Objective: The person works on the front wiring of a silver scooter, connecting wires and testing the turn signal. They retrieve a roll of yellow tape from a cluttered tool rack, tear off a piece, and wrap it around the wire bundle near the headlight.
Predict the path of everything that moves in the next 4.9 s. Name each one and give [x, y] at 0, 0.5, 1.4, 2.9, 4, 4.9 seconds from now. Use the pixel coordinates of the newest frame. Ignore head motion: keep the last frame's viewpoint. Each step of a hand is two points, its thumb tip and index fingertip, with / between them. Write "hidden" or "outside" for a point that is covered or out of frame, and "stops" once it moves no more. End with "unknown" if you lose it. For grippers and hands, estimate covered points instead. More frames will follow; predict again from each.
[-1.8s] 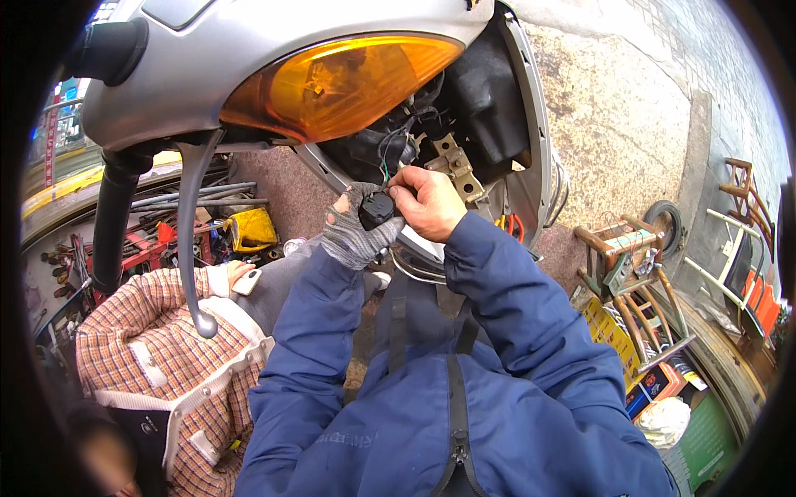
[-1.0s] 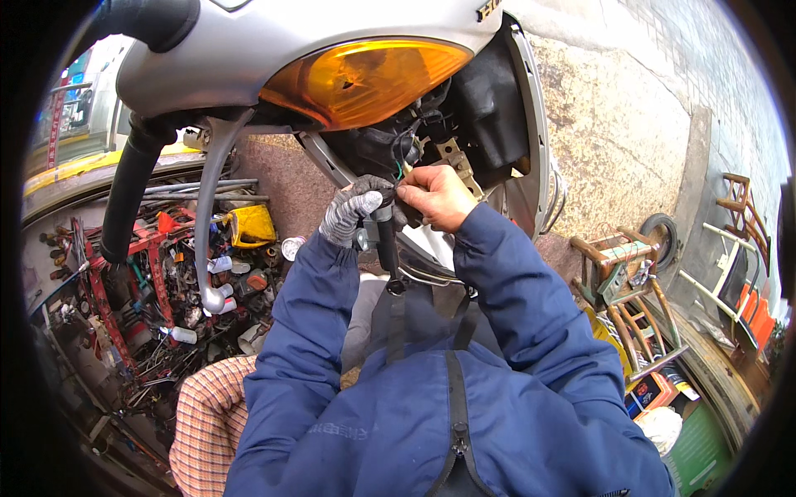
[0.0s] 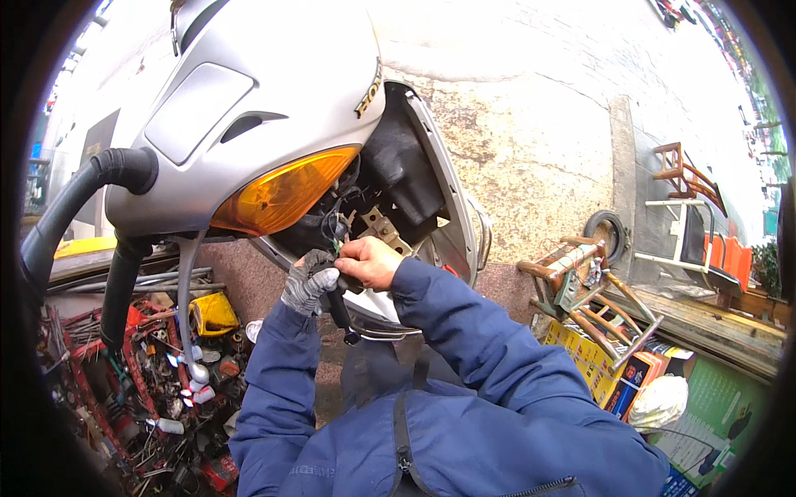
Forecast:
black cylindrical electrical part with wires: [336, 302] [321, 295] [328, 304] [379, 275] [382, 242] hidden
left hand: [335, 270]/[335, 261] [304, 257]/[305, 257] [315, 265]/[330, 263] [368, 242]/[352, 249] [385, 254]/[375, 239] [309, 368]/[307, 372]
right hand: [337, 266]/[345, 271] [369, 292]/[370, 302] [407, 293]/[406, 293] [378, 294]/[381, 264] [393, 256]/[405, 239] [402, 310]/[402, 307]

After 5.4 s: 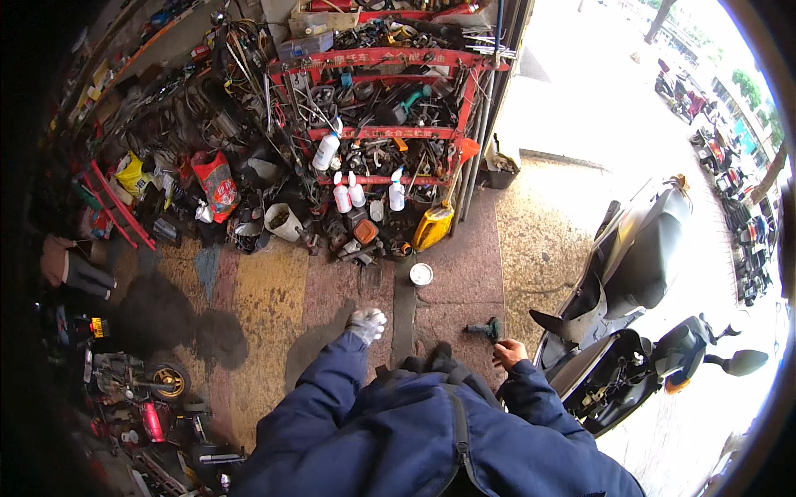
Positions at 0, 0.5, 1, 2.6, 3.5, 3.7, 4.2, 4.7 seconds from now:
teal cordless drill with black battery: [403, 107] [403, 107] [403, 107] [403, 107] [409, 112] [407, 110] [390, 95] [389, 103]
left hand: [378, 314]/[375, 316] [332, 287]/[332, 287] [317, 264]/[316, 263] [283, 228]/[280, 230] [281, 225]/[281, 226] stops
right hand: [496, 345]/[494, 344] [459, 272]/[458, 275] [439, 231]/[438, 236] [400, 177]/[401, 181] [400, 134]/[412, 136] [392, 131]/[408, 131] [378, 107]/[391, 110] [386, 103]/[390, 113]

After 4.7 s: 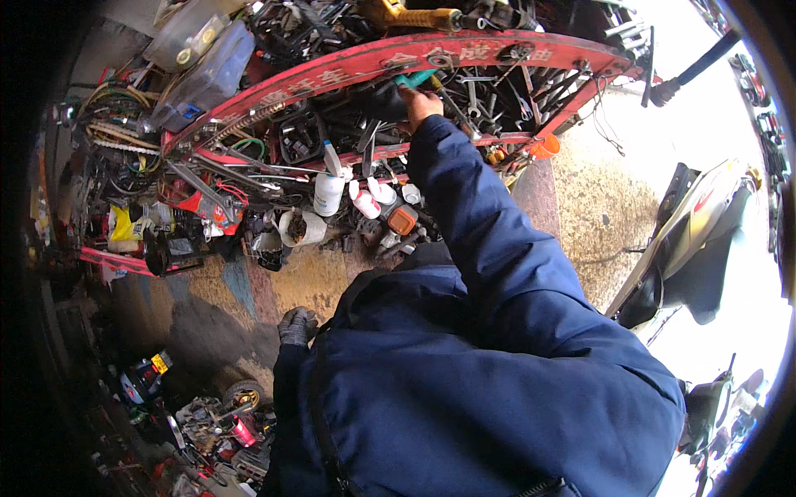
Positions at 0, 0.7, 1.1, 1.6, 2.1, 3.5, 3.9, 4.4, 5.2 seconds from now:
teal cordless drill with black battery: [403, 87] [453, 88] [477, 91] [448, 103] stops
yellow trigger air gun: [408, 15] [408, 15] [408, 15] [408, 15] [408, 15] [408, 15] [408, 15] [408, 15] outside
left hand: [300, 308]/[300, 308] [308, 316]/[308, 315] [306, 315]/[305, 313] [305, 301]/[303, 298] [315, 285]/[314, 286] [319, 269]/[318, 268] [324, 268]/[319, 269] [312, 272]/[312, 278] [317, 283]/[316, 293]
right hand: [398, 88]/[406, 94] [457, 88]/[461, 90] [495, 96]/[500, 99] [506, 119]/[503, 113] unknown

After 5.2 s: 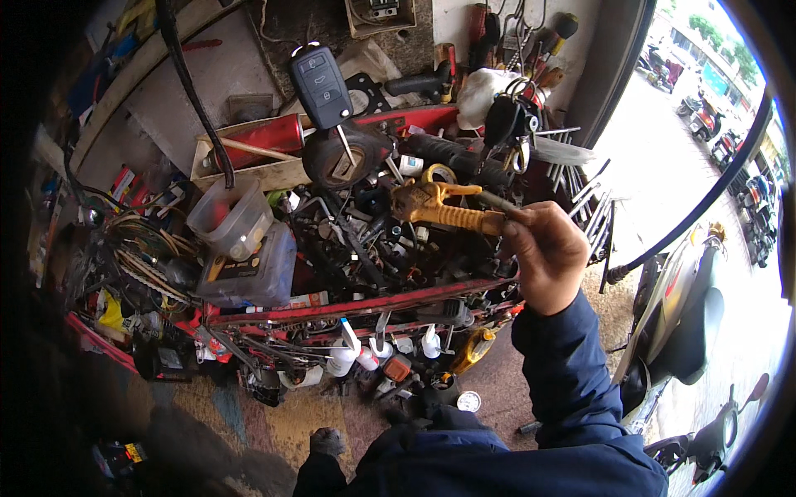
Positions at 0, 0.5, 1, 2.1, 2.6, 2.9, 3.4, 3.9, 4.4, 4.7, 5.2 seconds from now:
yellow trigger air gun: [443, 209] [374, 236] [382, 236] stops
roll of black electrical tape: hidden hidden hidden [459, 353] [445, 468] [475, 496] outside outside [483, 493] [478, 490] [477, 484]
left hand: [328, 428]/[329, 437] [324, 423]/[324, 434] [329, 423]/[326, 429] [362, 407]/[362, 392] [447, 477]/[450, 466] outside/[480, 496] outside outside [485, 496]/[497, 484] [481, 492]/[491, 480] [476, 476]/[485, 473]
right hand: [507, 229]/[513, 223] [384, 312]/[383, 294] [503, 252]/[510, 221] [471, 367]/[476, 346] [467, 488]/[479, 469] outside/[488, 494] outside outside outside outside [487, 496]/[481, 489]

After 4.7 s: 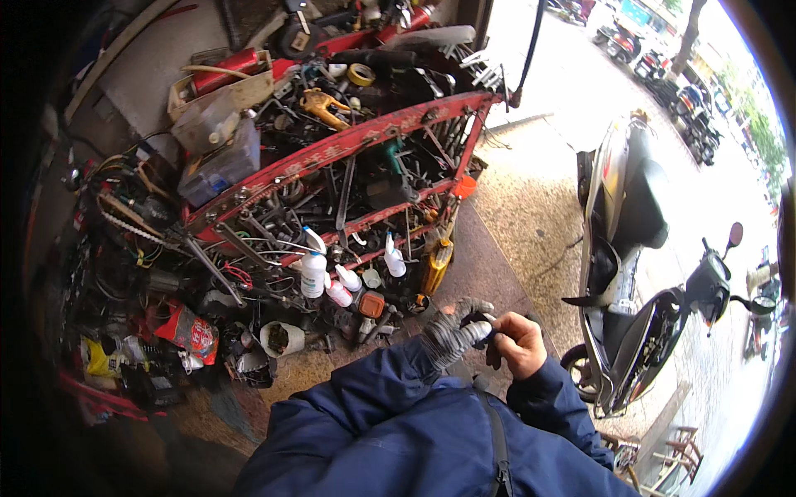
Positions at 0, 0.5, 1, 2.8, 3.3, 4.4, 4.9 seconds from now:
roll of black electrical tape: [481, 327] [478, 327] [486, 336] [590, 431] [606, 434] [630, 466] [651, 439]
left hand: [486, 328]/[489, 313] [473, 319]/[482, 319] [480, 323]/[489, 324] [586, 440]/[592, 425] [600, 442]/[603, 430] [627, 475]/[627, 466] [649, 443]/[647, 440]
right hand: [496, 335]/[490, 334] [495, 333]/[484, 327] [496, 342]/[489, 337] [589, 442]/[592, 437] [607, 449]/[609, 446] [633, 469]/[633, 469] [650, 448]/[650, 443]

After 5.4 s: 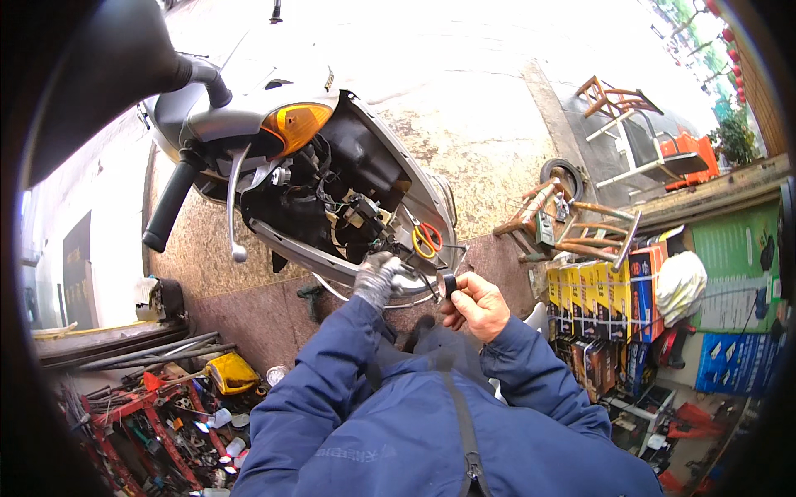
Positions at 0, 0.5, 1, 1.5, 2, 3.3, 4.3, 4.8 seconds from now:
black cylindrical electrical part with wires: [367, 220] [354, 224] [352, 228] [350, 239] [351, 240] [362, 260] [341, 237] [360, 244]
roll of black electrical tape: [449, 287] [441, 214] [429, 201] [383, 202] [359, 213] [351, 213] [342, 209] [362, 197]
left hand: [398, 259]/[393, 254] [358, 213]/[349, 218] [362, 217]/[347, 227] [367, 230]/[345, 232] [364, 229]/[346, 231] [346, 233]/[345, 231] [343, 221]/[341, 221] [332, 221]/[346, 218]
right hand: [453, 296]/[446, 293] [451, 220]/[447, 222] [437, 204]/[440, 210] [382, 217]/[382, 214] [357, 224]/[354, 223] [351, 222]/[356, 226] [342, 215]/[345, 220] [360, 209]/[355, 208]

